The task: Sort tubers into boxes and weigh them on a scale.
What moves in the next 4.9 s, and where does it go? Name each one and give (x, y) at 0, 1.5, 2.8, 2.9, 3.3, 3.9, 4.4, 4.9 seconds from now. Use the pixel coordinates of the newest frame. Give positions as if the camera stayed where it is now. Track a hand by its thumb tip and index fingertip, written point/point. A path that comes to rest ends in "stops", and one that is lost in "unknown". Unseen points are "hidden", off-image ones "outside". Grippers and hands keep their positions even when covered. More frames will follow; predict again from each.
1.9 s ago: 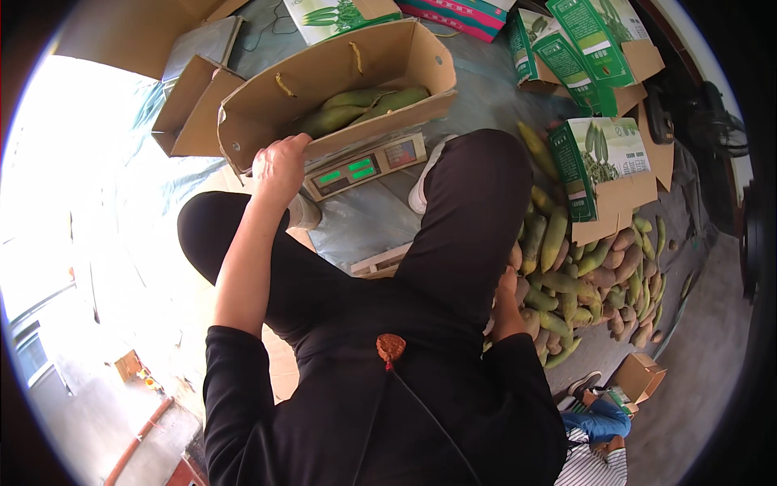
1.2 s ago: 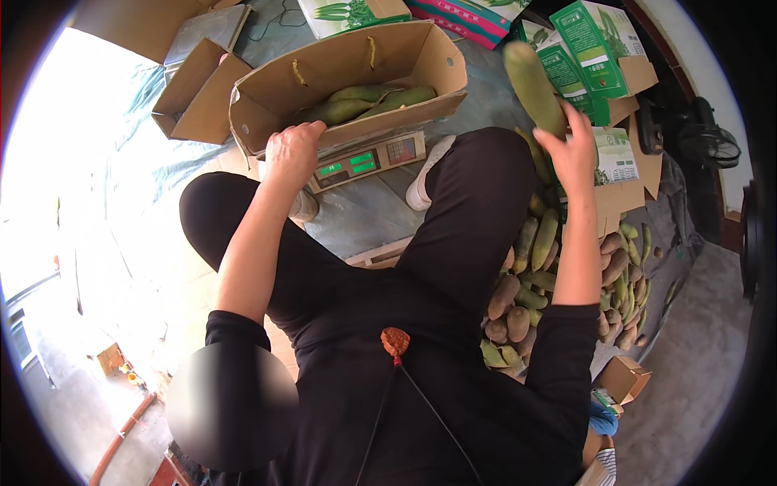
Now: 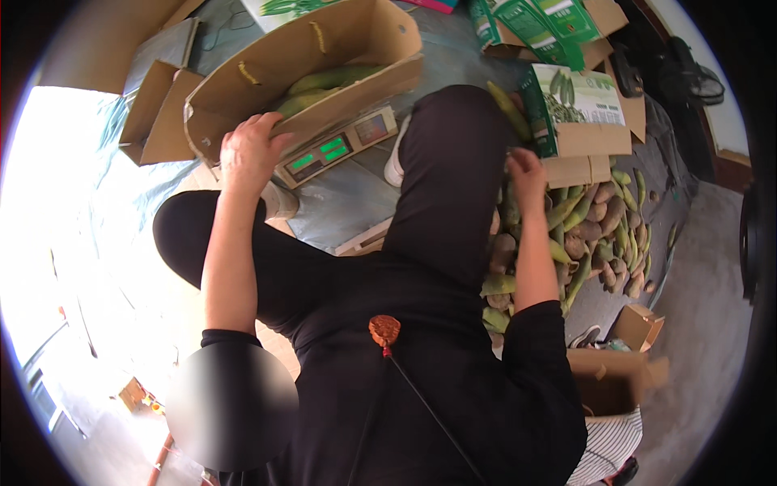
plump brown tuber: hidden (481, 214) (511, 120) (503, 86) (371, 32) (341, 59) stops
left hand: (287, 135)/(278, 118) (275, 125)/(264, 121) (273, 117)/(267, 118) (274, 118)/(269, 121) (276, 120)/(269, 123) (267, 119)/(262, 116) (256, 115)/(252, 113) (254, 112)/(251, 110)
right hand: (510, 159)/(512, 150) (488, 220)/(496, 213) (516, 141)/(514, 132) (517, 104)/(513, 89) (392, 23)/(395, 12) (508, 160)/(509, 153) (522, 228)/(524, 224) (530, 228)/(532, 215)

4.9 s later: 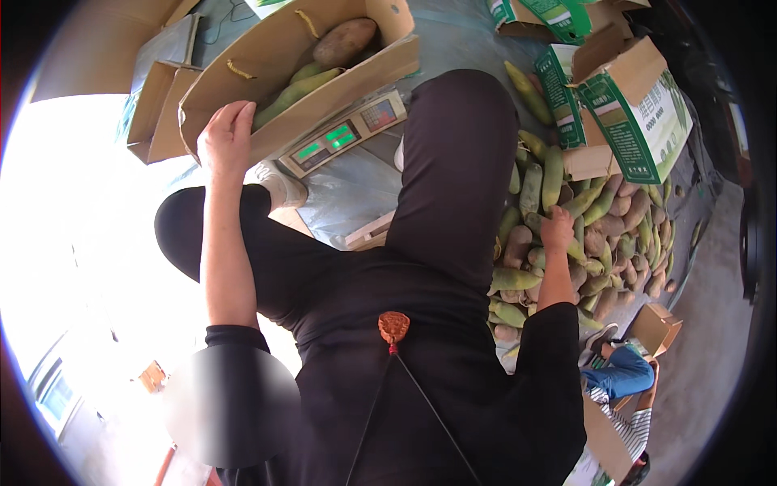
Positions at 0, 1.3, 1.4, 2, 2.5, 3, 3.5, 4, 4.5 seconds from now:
cardboard gift box with rope handles: (297, 80) (277, 73) (268, 76) (260, 76) (291, 70) (305, 69) (292, 69) (280, 67) (161, 138)
thick green radish: (556, 236) (526, 93) (489, 46) (284, 76) stops
left hand: (248, 107)/(246, 104) (235, 102)/(233, 100) (231, 106)/(229, 105) (224, 109)/(224, 106) (219, 109)/(217, 105) (144, 118)/(144, 111) (211, 136)/(207, 121) (199, 117)/(196, 115) (126, 189)/(136, 192)
right hand: (550, 223)/(553, 209) (536, 123)/(543, 87) (508, 76)/(508, 31) (290, 59)/(275, 30) outside (390, 3)/outside (392, 7)/outside outside (208, 23)/(231, 2)

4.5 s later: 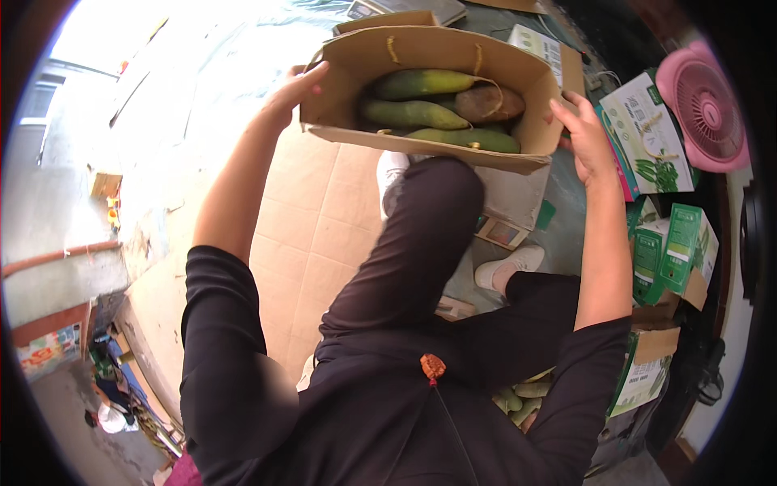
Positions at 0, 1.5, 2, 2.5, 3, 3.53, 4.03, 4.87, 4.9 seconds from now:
cardboard gift box with rope handles: (431, 97) (299, 289) (299, 289) (299, 289) (299, 289) (299, 289) hidden hidden hidden
green and white gift box with open flaps: (645, 364) (645, 364) (645, 364) (644, 369) (646, 377) (673, 381) (690, 244) (559, 173) (557, 170)
left hand: (327, 65)/(314, 72) (195, 184)/(186, 169) (373, 148)/(384, 129) (363, 154)/(368, 132) (380, 146)/(383, 122) (409, 146)/(425, 120) (545, 234)/(589, 199) (450, 175)/(426, 127) (448, 175)/(421, 128)
right hand: (553, 101)/(559, 94) (563, 143)/(561, 126) (636, 302)/(637, 299) (615, 341)/(616, 338) (616, 386)/(615, 385) (686, 411)/(686, 412) unknown

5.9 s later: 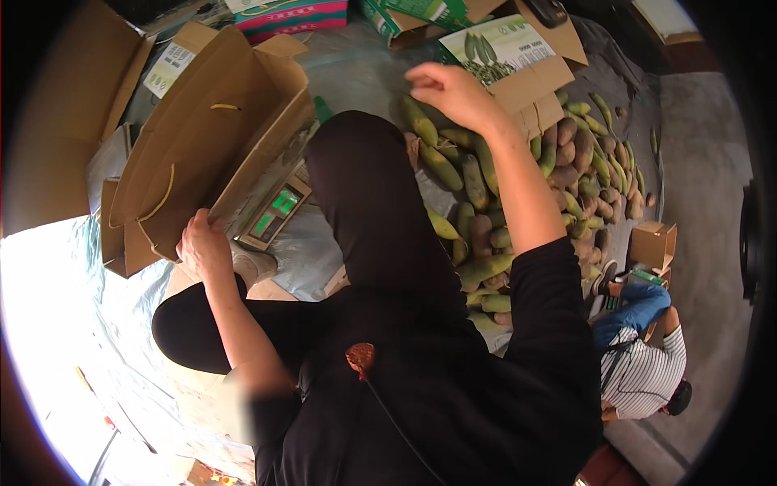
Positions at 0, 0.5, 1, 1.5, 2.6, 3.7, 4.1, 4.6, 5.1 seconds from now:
green and white gift box with open flaps: (212, 146) (222, 148) (212, 143) (196, 160) (195, 153) (218, 146) (191, 157) (180, 166) (188, 155)
dark green radish: (512, 217) (512, 217) (509, 217) (505, 185) hidden (255, 132) stops
pale green radish: (486, 269) (486, 269) (486, 269) (486, 269) hidden (485, 270) (488, 264) (456, 82) (201, 151)
right hand: (417, 91)/(411, 79) (475, 232)/(475, 217) (497, 232)/(499, 230) (516, 178)/(527, 161) (243, 132)/(246, 120) (512, 254)/(523, 260) (492, 250)/(506, 253) (484, 81)/(503, 55) (198, 153)/(209, 119)

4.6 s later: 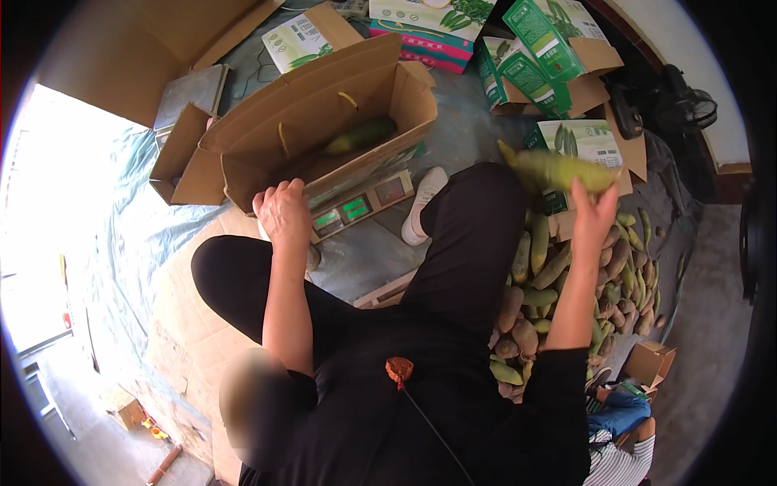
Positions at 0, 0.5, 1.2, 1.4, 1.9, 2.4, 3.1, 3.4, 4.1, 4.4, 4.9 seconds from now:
pale green radish: (562, 171) (322, 126) hidden hidden hidden (359, 161) stops
oblong brown tuber: (509, 309) (509, 309) (509, 309) (509, 309) (510, 299) (526, 250) (317, 120) (290, 149) (313, 159) stops
left hand: (300, 197)/(300, 194) (299, 199)/(296, 192) (289, 195)/(283, 183) (289, 194)/(282, 183) (285, 199)/(278, 189) (303, 203)/(302, 201) (301, 200)/(306, 200) (304, 200)/(303, 194) (292, 199)/(287, 187) (285, 201)/(281, 191) (286, 205)/(282, 196)
right hand: (580, 178)/(598, 162) (321, 126)/(342, 101) (544, 210)/(548, 206) (523, 277)/(530, 274) (497, 304)/(519, 303) (515, 260)/(530, 249) (337, 133)/(326, 94) (306, 151)/(297, 131) (544, 204)/(550, 200) (558, 265)/(565, 268) (547, 261)/(559, 269)

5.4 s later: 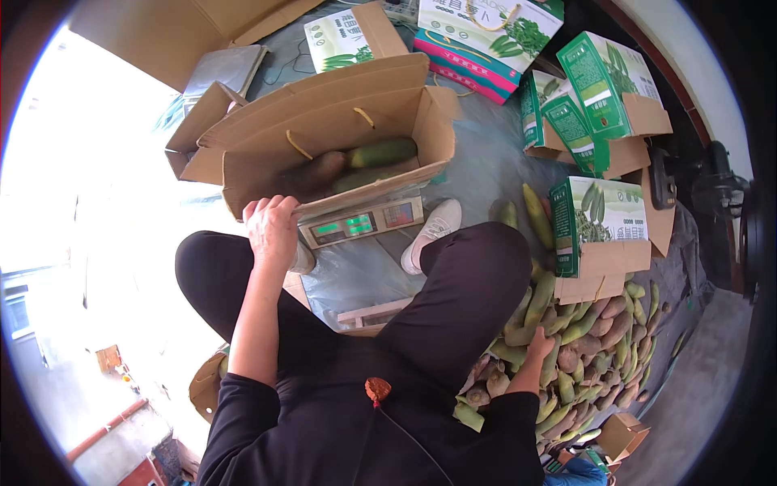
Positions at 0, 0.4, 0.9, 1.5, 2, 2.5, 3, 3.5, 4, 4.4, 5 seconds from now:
tapered pale green radish: (538, 304) (580, 271) (409, 122) hidden hidden hidden (342, 188) (342, 188) (342, 188) hidden hidden
curved yellow-green radish: (477, 334) (477, 334) (477, 334) (477, 334) (477, 334) (470, 334) (500, 315) (534, 290) (400, 119) (323, 183) (323, 183)
right hand: (541, 326)/(546, 330) (576, 274)/(589, 269) (407, 139)/(424, 112) (541, 191)/(534, 175) (508, 310)/(509, 309) (460, 333)/(477, 320) (472, 318)/(468, 321) (510, 301)/(528, 289) (451, 159)/(453, 109) (473, 175)/(485, 146) (464, 339)/(474, 337)

